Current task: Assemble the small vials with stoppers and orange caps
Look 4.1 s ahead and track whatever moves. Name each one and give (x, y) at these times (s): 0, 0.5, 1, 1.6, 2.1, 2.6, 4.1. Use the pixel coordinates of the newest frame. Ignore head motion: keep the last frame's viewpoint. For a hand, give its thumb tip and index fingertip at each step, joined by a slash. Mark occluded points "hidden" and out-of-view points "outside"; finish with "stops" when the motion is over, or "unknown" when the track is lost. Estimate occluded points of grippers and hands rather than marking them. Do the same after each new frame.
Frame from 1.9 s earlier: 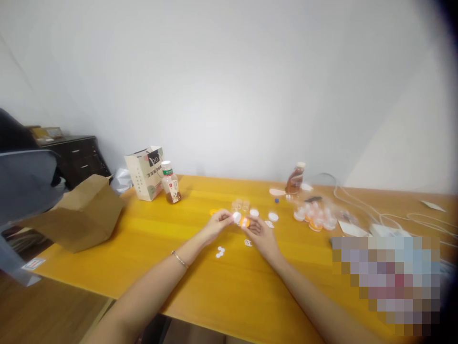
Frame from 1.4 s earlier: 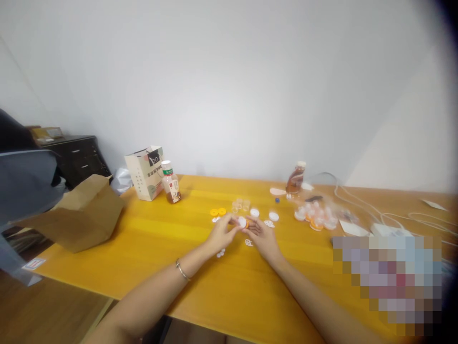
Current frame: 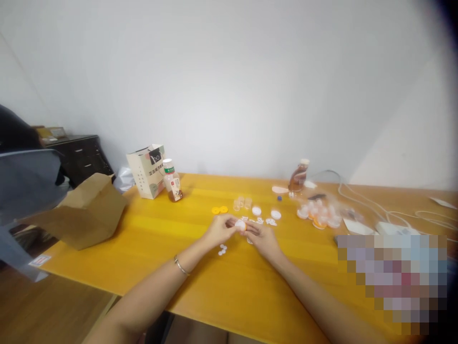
orange cap: (243, 227) (245, 227) (245, 224) (244, 231) (243, 232) (243, 237) (244, 226)
round white stopper: (240, 226) (241, 225) (228, 230) hidden hidden hidden (228, 230)
left hand: (241, 228)/(240, 224) (242, 227)/(244, 224) (228, 234)/(232, 229) (239, 231)/(246, 231) (238, 236)/(239, 234) (236, 237)/(237, 240) (230, 237)/(231, 232)
right hand: (242, 232)/(239, 223) (241, 232)/(240, 224) (245, 229)/(245, 218) (241, 232)/(239, 227) (243, 233)/(245, 225) (241, 239)/(244, 231) (246, 229)/(244, 220)

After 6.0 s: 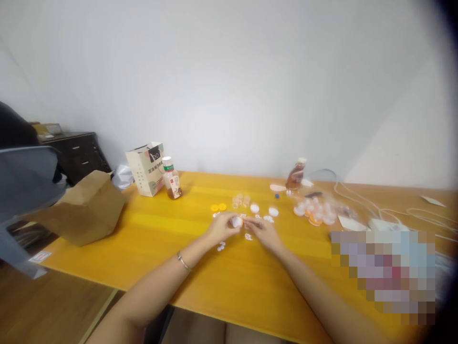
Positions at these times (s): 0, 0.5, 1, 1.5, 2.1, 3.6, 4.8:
orange cap: (236, 224) (231, 231) stops
round white stopper: (236, 222) (231, 229) stops
small white printed piece: hidden (256, 222) (256, 218) (249, 218) (240, 222) (239, 225) (255, 216)
left hand: (240, 227)/(242, 219) (231, 237)/(232, 236) (239, 222)/(244, 220) (240, 219)/(240, 220) (235, 217)/(235, 216) (238, 221)/(239, 220) (247, 238)/(253, 234)
right hand: (246, 222)/(241, 219) (265, 219)/(258, 214) (254, 222)/(252, 222) (251, 217)/(249, 220) (242, 223)/(243, 222) (240, 224)/(239, 225) (255, 215)/(255, 213)

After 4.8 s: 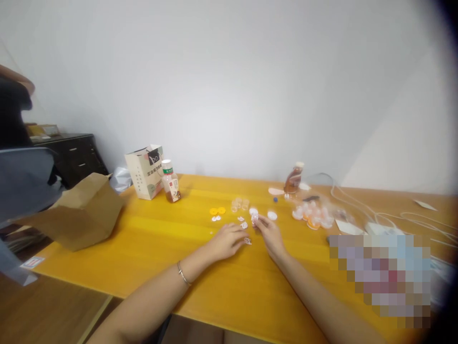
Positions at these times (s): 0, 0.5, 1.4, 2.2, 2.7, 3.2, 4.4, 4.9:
small white printed piece: (244, 226) (244, 224) (241, 223) (239, 226) (238, 226) (237, 226) (231, 228) (232, 230)
left hand: (246, 242)/(252, 238) (248, 247)/(248, 246) (238, 227)/(238, 226) (238, 225)/(240, 222) (237, 225)/(241, 221) (236, 224)/(240, 221) (230, 226)/(233, 225) (231, 230)/(236, 230)
right hand: (254, 218)/(254, 216) (246, 224)/(246, 221) (244, 225)/(248, 219) (242, 228)/(238, 224) (241, 228)/(238, 224) (241, 228)/(237, 224) (232, 241)/(233, 229) (232, 239)/(231, 231)

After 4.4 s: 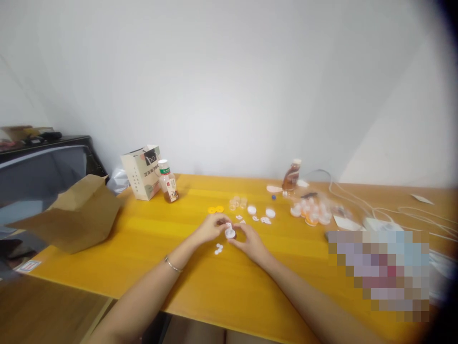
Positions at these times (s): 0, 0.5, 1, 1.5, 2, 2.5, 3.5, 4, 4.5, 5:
small clear vial: (233, 204) (233, 204) (233, 204) (233, 204) (233, 204) (233, 209) (231, 223) stops
left hand: (228, 225)/(232, 224) (230, 228)/(234, 229) (230, 229)/(234, 230) (234, 222)/(237, 216) (235, 205)/(236, 202) unknown
right hand: (231, 239)/(231, 227) (231, 237)/(230, 230) (229, 238)/(229, 229) (234, 232)/(235, 225) stops

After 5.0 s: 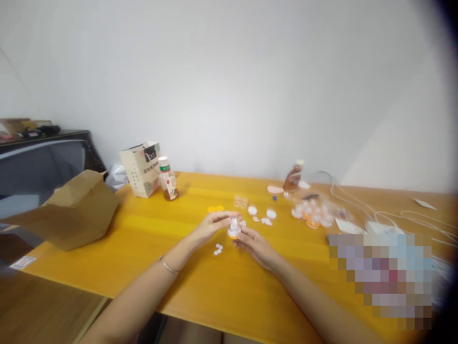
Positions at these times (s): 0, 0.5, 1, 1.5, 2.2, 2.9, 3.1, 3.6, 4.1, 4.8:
orange cap: (233, 236) (238, 233) (238, 232) (238, 230) (240, 230) (235, 236) (238, 231) (240, 231) (236, 235) (239, 227)
round white stopper: (233, 232) (238, 230) (237, 230) (237, 227) (239, 227) (235, 232) (237, 229) (239, 228) (236, 231) (238, 224)
left hand: (233, 221)/(240, 215) (236, 220)/(234, 218) (234, 221)/(233, 217) (234, 221)/(231, 217) (236, 222)/(233, 221) (234, 220)/(231, 219) (235, 219)/(231, 220) (236, 220)/(231, 221) (233, 220)/(234, 216) (239, 227)/(237, 216)
right hand: (237, 233)/(232, 234) (235, 231)/(230, 220) (237, 230)/(230, 221) (237, 229)/(231, 219) (237, 230)/(234, 217) (239, 231)/(231, 227) (236, 231)/(231, 218) (237, 230)/(234, 218) (241, 228)/(234, 226) (240, 227)/(235, 219)

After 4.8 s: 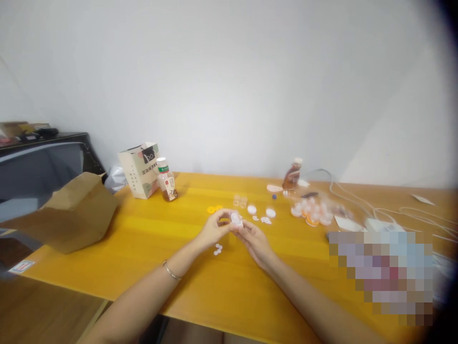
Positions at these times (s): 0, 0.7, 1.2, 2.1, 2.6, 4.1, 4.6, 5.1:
round white stopper: (238, 224) (238, 226) (238, 224) (236, 224) (238, 223) (280, 212) hidden hidden
small clear vial: (235, 218) (235, 220) (234, 218) (232, 219) (233, 219) (277, 210) hidden hidden
left hand: (238, 226)/(236, 215) (238, 227)/(237, 217) (237, 226)/(236, 210) (235, 221)/(236, 210) (239, 226)/(241, 222) (238, 231)/(237, 213) (210, 208)/(212, 200) (208, 213)/(210, 212)
right hand: (239, 226)/(235, 218) (242, 226)/(240, 222) (243, 223)/(239, 221) (241, 222)/(234, 224) (242, 223)/(237, 221) (273, 211)/(274, 212) unknown

